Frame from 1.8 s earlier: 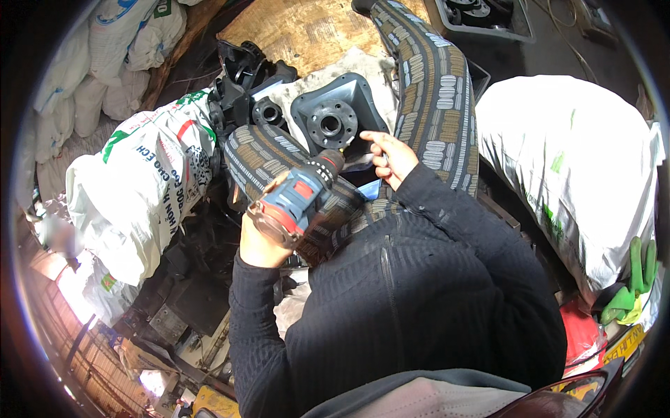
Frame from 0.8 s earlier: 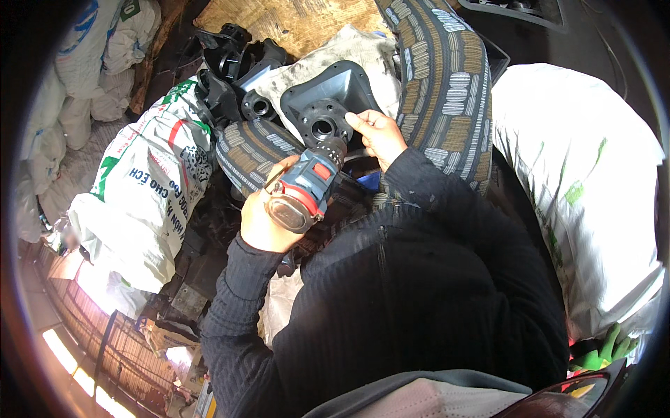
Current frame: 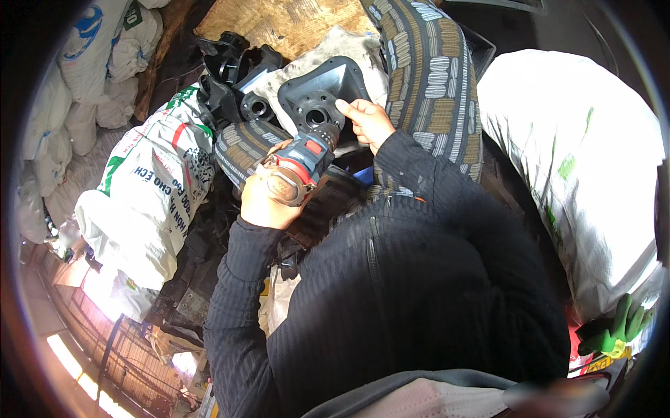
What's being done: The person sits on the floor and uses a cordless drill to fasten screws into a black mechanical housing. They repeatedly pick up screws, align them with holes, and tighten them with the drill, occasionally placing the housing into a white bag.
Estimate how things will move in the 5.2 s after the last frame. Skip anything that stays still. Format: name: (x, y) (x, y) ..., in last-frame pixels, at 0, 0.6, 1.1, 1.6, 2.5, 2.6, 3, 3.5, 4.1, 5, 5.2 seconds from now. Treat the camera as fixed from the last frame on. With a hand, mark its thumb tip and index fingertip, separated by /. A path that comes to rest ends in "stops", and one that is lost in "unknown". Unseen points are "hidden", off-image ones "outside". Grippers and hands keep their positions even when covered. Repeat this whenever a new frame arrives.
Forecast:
blue and red cordless drill: (299, 165) (289, 195) (285, 196) (275, 196) (263, 174) (265, 166) (274, 151) (286, 158) (312, 166) (318, 220) (318, 220)
black horn-shaped housing: (321, 100) (322, 104) (322, 104) (322, 104) (322, 104) (322, 103) (322, 98) (322, 96) (324, 99) (213, 120) (212, 108)
handful of silver screws: hidden (380, 130) (373, 157) (377, 152) hidden hidden hidden hidden hidden hidden hidden
left hand: (315, 181)/(297, 154) (315, 227)/(299, 206) (312, 231)/(297, 204) (300, 232)/(285, 206) (283, 202)/(269, 179) (284, 193)/(269, 170) (286, 171)/(271, 136) (294, 167)/(279, 128) (307, 198)/(285, 157) (132, 193)/(125, 199) (127, 192)/(127, 192)
right hand: (338, 104)/(348, 117) (374, 113)/(357, 107) (360, 145)/(338, 122) (362, 140)/(346, 130) (358, 105)/(351, 106) (349, 101)/(348, 100) (332, 108)/(335, 108) (333, 117)/(334, 115) (341, 97)/(346, 102) (229, 121)/(232, 108) (286, 68)/(289, 68)

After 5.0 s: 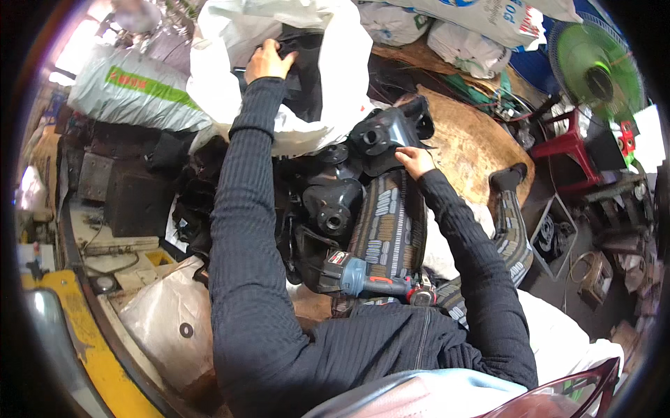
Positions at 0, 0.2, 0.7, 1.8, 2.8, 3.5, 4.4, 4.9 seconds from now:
blue and red cordless drill: (379, 282) (379, 282) (379, 282) (398, 281) (398, 278) (395, 258) (389, 250) (382, 227)
black horn-shaped housing: (299, 68) (292, 76) (487, 228) (457, 234) (450, 231) (467, 232) stops
round black flange with holes: hidden hidden hidden (497, 230) (462, 233) stops
left hand: (292, 54)/(276, 42) (303, 49)/(292, 46) (475, 198)/(473, 194) (414, 310)/(430, 266) (396, 288)/(422, 258) (421, 291)/(447, 260) (422, 285)/(444, 257) (419, 266)/(427, 240)
right hand: (394, 155)/(397, 152) (470, 194)/(465, 193) (506, 276)/(505, 274) (504, 233)/(498, 232) (473, 241)/(467, 245) (479, 256)/(469, 236) (472, 252)/(461, 238) (473, 245)/(465, 240)

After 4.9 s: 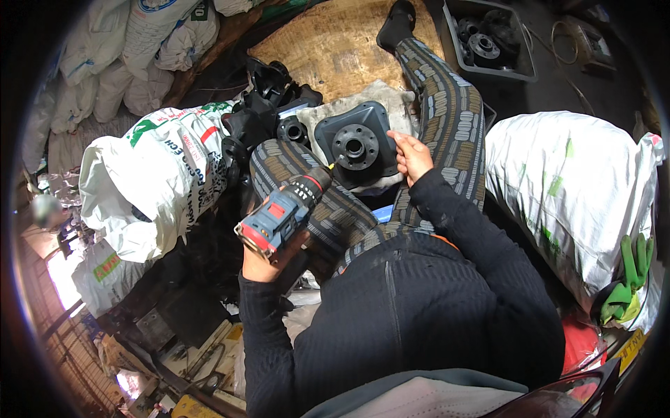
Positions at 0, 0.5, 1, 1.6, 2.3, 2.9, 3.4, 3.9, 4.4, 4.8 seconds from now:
blue and red cordless drill: (281, 213) (277, 180) (282, 182) (282, 162) (293, 161) (295, 157) (323, 219) (310, 220) (305, 228) (317, 228)
left hand: (306, 234)/(293, 207) (300, 202)/(289, 185) (302, 203)/(289, 179) (300, 187)/(286, 165) (299, 184)/(294, 160) (303, 181)/(299, 159) (338, 237)/(334, 216) (325, 241)/(322, 217) (317, 249)/(318, 227) (322, 242)/(325, 216)
right hand: (391, 139)/(383, 139) (365, 141)/(372, 153) (358, 142)/(368, 150) (353, 135)/(365, 147) (362, 145)/(375, 157) (372, 135)/(375, 143) (397, 157)/(371, 149) (387, 169)/(372, 164) (383, 188)/(376, 187) (379, 169)/(367, 169)

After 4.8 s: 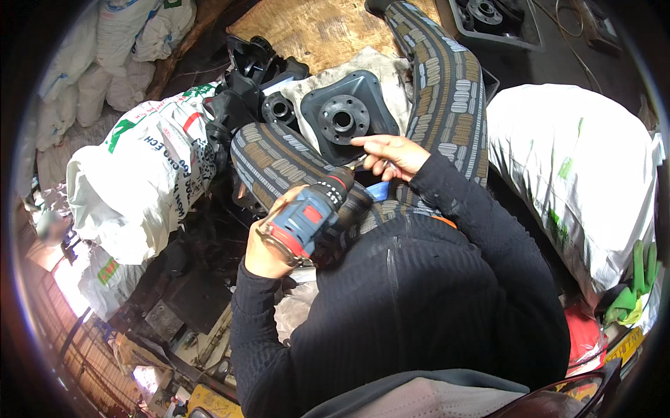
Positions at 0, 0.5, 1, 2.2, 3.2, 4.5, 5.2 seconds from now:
blue and red cordless drill: (306, 216) (288, 183) (323, 177) (325, 207) (311, 206) (315, 164) (330, 167)
handful of silver screws: (389, 165) hidden hidden (401, 149) hidden hidden hidden
left hand: (313, 230)/(314, 203) (296, 207)/(288, 174) (318, 199)/(311, 148) (338, 227)/(337, 205) (322, 229)/(323, 207) (318, 189)/(316, 152) (337, 192)/(329, 143)
right hand: (373, 144)/(359, 145) (365, 111)/(366, 114) (357, 120)/(361, 124) (395, 132)/(375, 120) (395, 169)/(363, 147) (352, 111)/(357, 117) (352, 118)/(360, 124)

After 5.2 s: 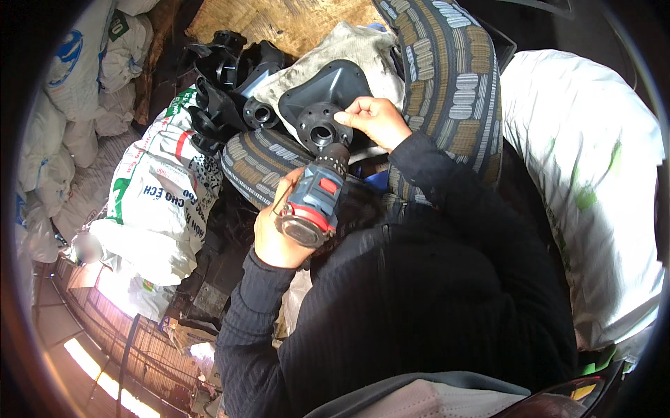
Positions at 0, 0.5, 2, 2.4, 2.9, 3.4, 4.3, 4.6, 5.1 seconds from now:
blue and red cordless drill: (314, 199) (305, 216) (290, 226) (271, 195) (280, 169) (288, 177) (336, 230) stops
black horn-shaped housing: (326, 107) (327, 111) (327, 111) (327, 111) (326, 103) (327, 99) (255, 164) (232, 253) (217, 263)
round black flange with holes: (323, 127) (324, 126) (324, 126) (324, 126) (323, 124) (322, 126) (256, 189) (220, 261) (213, 269)
left hand: (326, 219)/(308, 175) (321, 235)/(318, 219) (306, 251)/(303, 238) (291, 222)/(284, 209) (288, 198)/(278, 156) (297, 201)/(289, 156) (328, 250)/(309, 221) (245, 232)/(242, 217) (179, 269)/(173, 264)
right hand: (335, 119)/(346, 122) (384, 99)/(351, 100) (369, 170)/(358, 164) (368, 108)/(363, 109) (340, 120)/(345, 121) (340, 130)/(345, 133) (309, 103)/(316, 105) (225, 209)/(237, 206) (351, 72)/(346, 70)

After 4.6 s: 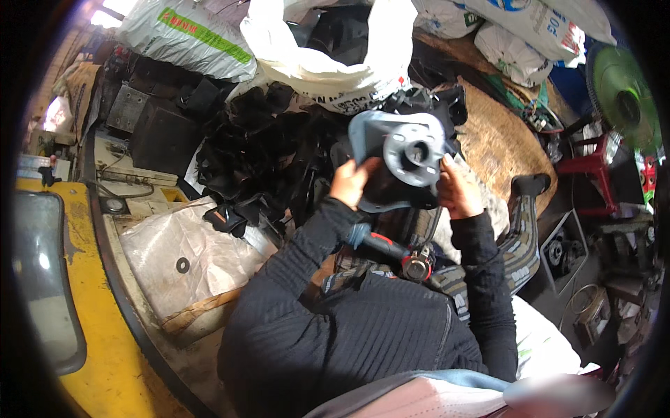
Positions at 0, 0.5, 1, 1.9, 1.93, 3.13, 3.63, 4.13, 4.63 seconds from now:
blue and red cordless drill: (385, 251) (385, 251) (385, 251) (385, 251) (385, 251) (400, 257) (402, 248) (431, 224) (430, 219)
black horn-shaped housing: (398, 162) (338, 130) hidden hidden hidden hidden hidden hidden hidden
black horn-shaped housing: hidden hidden (287, 32) (459, 217) (461, 217) (468, 209) stops
round black flange with holes: (414, 154) (316, 121) hidden hidden hidden hidden hidden hidden hidden
round black flange with holes: hidden hidden hidden (567, 251) (566, 250) (472, 208) (472, 206) (485, 210) (485, 210)
left hand: (373, 164)/(376, 157) (316, 68)/(314, 59) (274, 10)/(268, 12) (447, 246)/(457, 245) (448, 247)/(457, 245) (386, 261)/(415, 239) (394, 259)/(415, 234) (431, 250)/(451, 225) (428, 248)/(448, 224)
right hand: (446, 159)/(433, 165) (499, 220)/(492, 216) (529, 282)/(526, 275) (558, 257)/(569, 255) (557, 259)/(568, 256) (466, 232)/(473, 213) (462, 227)/(471, 211) (492, 234)/(480, 215) (482, 240)/(473, 227)

